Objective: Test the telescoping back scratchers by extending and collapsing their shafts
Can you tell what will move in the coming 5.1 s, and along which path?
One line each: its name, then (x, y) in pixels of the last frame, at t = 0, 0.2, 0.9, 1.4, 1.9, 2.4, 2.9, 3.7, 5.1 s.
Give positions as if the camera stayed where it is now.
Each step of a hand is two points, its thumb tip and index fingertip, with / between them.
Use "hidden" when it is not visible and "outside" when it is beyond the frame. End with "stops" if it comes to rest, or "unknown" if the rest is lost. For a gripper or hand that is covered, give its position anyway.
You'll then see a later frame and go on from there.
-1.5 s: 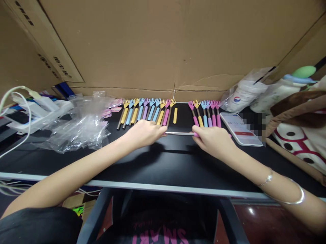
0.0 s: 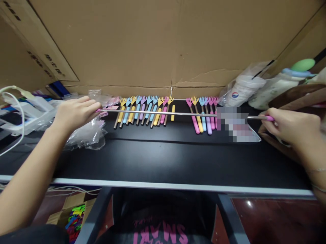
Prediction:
pink telescoping back scratcher: (186, 114) (185, 115) (189, 117) (190, 117) (192, 118) (187, 128) (188, 129) (185, 115) (192, 114)
left hand: (99, 109)/(94, 113) (95, 110)/(90, 113) (104, 115)/(99, 115) (102, 115)/(100, 114) (107, 115)/(105, 116) (161, 129)/(153, 130) (166, 128)/(164, 129) (112, 111)/(112, 113) (103, 111)/(102, 110)
right hand: (262, 120)/(269, 121) (261, 122)/(269, 122) (261, 125)/(269, 124) (267, 120)/(276, 122) (262, 117)/(269, 120) (204, 126)/(205, 125) (195, 126)/(196, 125) (243, 119)/(249, 123) (261, 117)/(274, 121)

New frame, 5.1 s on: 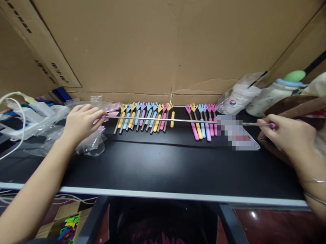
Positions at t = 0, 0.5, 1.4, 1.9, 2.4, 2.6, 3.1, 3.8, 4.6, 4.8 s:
pink telescoping back scratcher: (191, 121) (190, 121) (189, 135) (186, 138) (187, 125) (186, 123) (180, 126) (185, 130) (188, 141) (189, 140)
left hand: (104, 117)/(103, 116) (102, 116)/(100, 118) (153, 133)/(145, 135) (166, 136)/(158, 137) (128, 121)/(122, 122) (98, 115)/(92, 120) (92, 119)/(89, 122) (138, 127)/(132, 128) (172, 140)/(164, 138) (166, 138)/(159, 138)
right hand: (258, 124)/(270, 129) (262, 123)/(274, 127) (213, 133)/(216, 134) (192, 137)/(195, 137) (237, 128)/(245, 131) (262, 130)/(271, 128) (261, 139)/(263, 131) (224, 134)/(225, 134) (183, 141)/(191, 141) (189, 141)/(199, 141)

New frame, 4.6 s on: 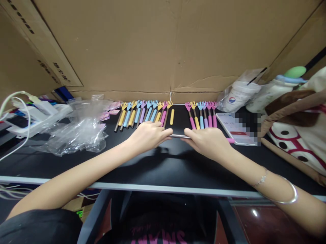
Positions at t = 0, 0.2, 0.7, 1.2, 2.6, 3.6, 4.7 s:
pink telescoping back scratcher: (187, 137) (188, 136) (187, 123) (190, 122) (186, 135) (187, 124) (185, 125)
left hand: (171, 137)/(164, 135) (166, 134)/(159, 134) (125, 119)/(119, 120) (108, 118)/(104, 119) (145, 135)/(137, 137) (105, 119)/(97, 121) (97, 119)/(92, 122)
right hand: (182, 137)/(190, 137) (188, 137)/(198, 137) (227, 127)/(236, 130) (259, 130)/(264, 132) (204, 135)/(207, 137) (250, 128)/(256, 131) (251, 129)/(257, 132)

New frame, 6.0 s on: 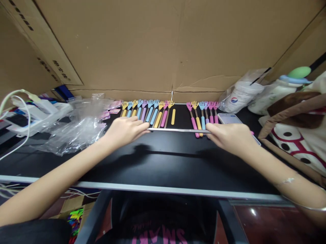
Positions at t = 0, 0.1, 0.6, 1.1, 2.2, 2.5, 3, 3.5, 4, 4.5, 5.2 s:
pink telescoping back scratcher: (190, 131) (190, 127) (187, 127) (186, 128) (191, 135) (188, 136) (190, 124) (187, 122) (190, 123) (191, 123) (187, 139)
left hand: (147, 130)/(140, 130) (132, 125)/(125, 127) (95, 122)/(86, 125) (95, 123)/(90, 126) (157, 132)/(151, 135) (169, 136)/(161, 136) (124, 123)/(117, 123) (97, 116)/(88, 119) (101, 120)/(98, 120) (102, 120)/(100, 119) (158, 139)/(148, 141)
right hand: (208, 132)/(214, 134) (224, 129)/(232, 132) (260, 132)/(268, 136) (256, 133)/(262, 135) (204, 134)/(205, 134) (186, 135)/(189, 136) (230, 129)/(236, 130) (263, 127)/(271, 130) (264, 126)/(276, 130) (266, 123)/(276, 125) (204, 136)/(205, 136)

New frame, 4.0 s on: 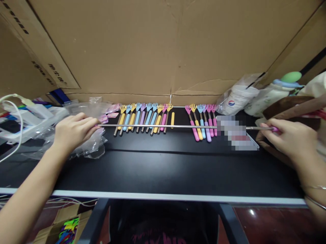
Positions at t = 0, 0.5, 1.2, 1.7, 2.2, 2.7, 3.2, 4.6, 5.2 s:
pink telescoping back scratcher: (190, 127) (191, 127) (187, 143) (191, 148) (192, 126) (188, 125) (185, 127) (189, 141) (191, 123)
left hand: (99, 125)/(96, 125) (100, 125)/(98, 124) (158, 144)/(148, 146) (171, 149)/(158, 148) (110, 124)/(102, 122) (101, 123)/(93, 123) (95, 123)/(90, 126) (168, 141)/(160, 140) (112, 119)/(106, 119)
right hand: (261, 129)/(273, 132) (264, 126)/(273, 128) (204, 140)/(205, 140) (193, 148)/(198, 148) (256, 132)/(260, 133) (261, 131)/(267, 133) (258, 132)/(264, 133) (186, 143)/(192, 142) (245, 127)/(253, 129)

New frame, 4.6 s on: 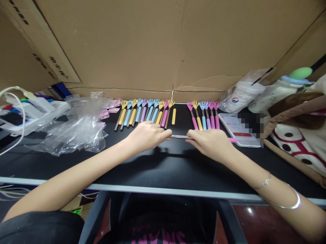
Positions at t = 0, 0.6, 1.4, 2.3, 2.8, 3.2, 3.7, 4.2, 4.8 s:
pink telescoping back scratcher: (191, 138) (193, 119) (191, 116) (191, 117) (192, 118) (188, 125) (186, 123) (185, 119) (185, 118)
left hand: (169, 136)/(161, 135) (113, 113)/(107, 113) (103, 111)/(97, 111) (107, 114)/(101, 114) (108, 114)/(102, 115) (120, 121)/(115, 121) (118, 120)/(114, 117) (110, 111)/(112, 110) (101, 107)/(104, 109)
right hand: (187, 139)/(193, 139) (249, 125)/(257, 127) (259, 124)/(263, 125) (262, 120)/(273, 125) (261, 121)/(270, 125) (244, 128)/(246, 129) (244, 129)/(249, 129) (246, 127)/(249, 126) (248, 124)/(250, 122)

